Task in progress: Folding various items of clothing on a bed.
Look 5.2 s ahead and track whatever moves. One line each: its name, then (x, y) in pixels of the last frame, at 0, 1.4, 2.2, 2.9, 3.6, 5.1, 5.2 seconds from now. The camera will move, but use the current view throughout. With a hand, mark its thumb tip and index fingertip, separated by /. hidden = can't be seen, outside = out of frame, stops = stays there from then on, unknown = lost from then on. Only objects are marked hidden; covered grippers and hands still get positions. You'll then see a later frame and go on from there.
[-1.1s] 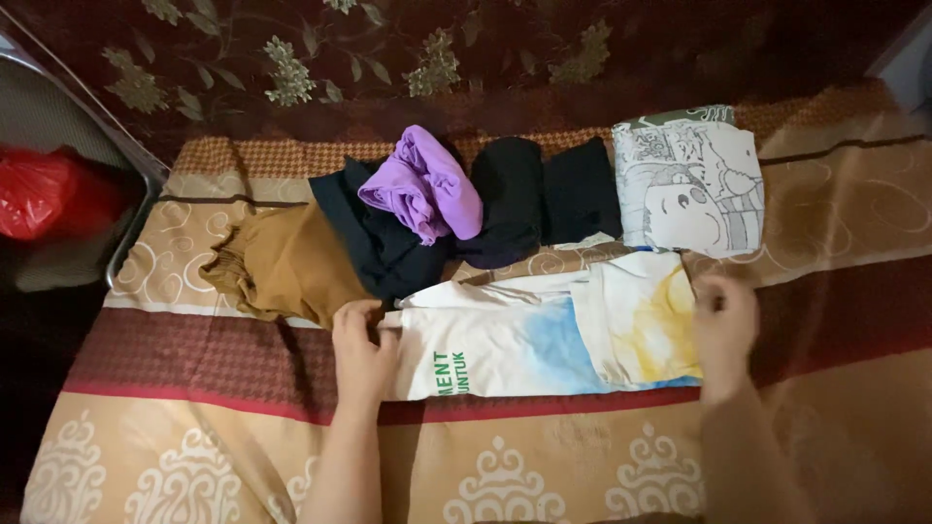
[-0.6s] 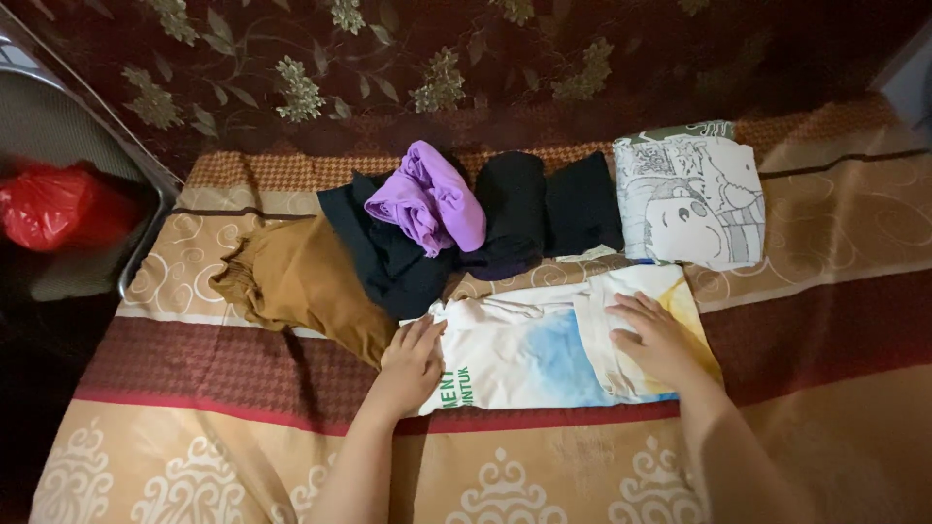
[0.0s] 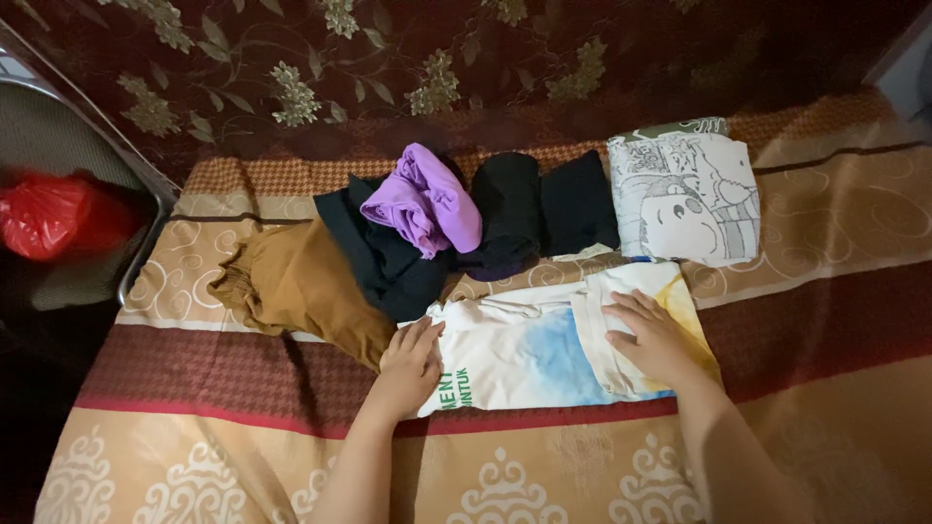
right hand: (610, 337)/(604, 311) (608, 338)/(603, 310) (607, 338)/(603, 311) (608, 338)/(604, 311) (614, 330)/(626, 297) (610, 340)/(613, 302) (610, 340)/(612, 302)

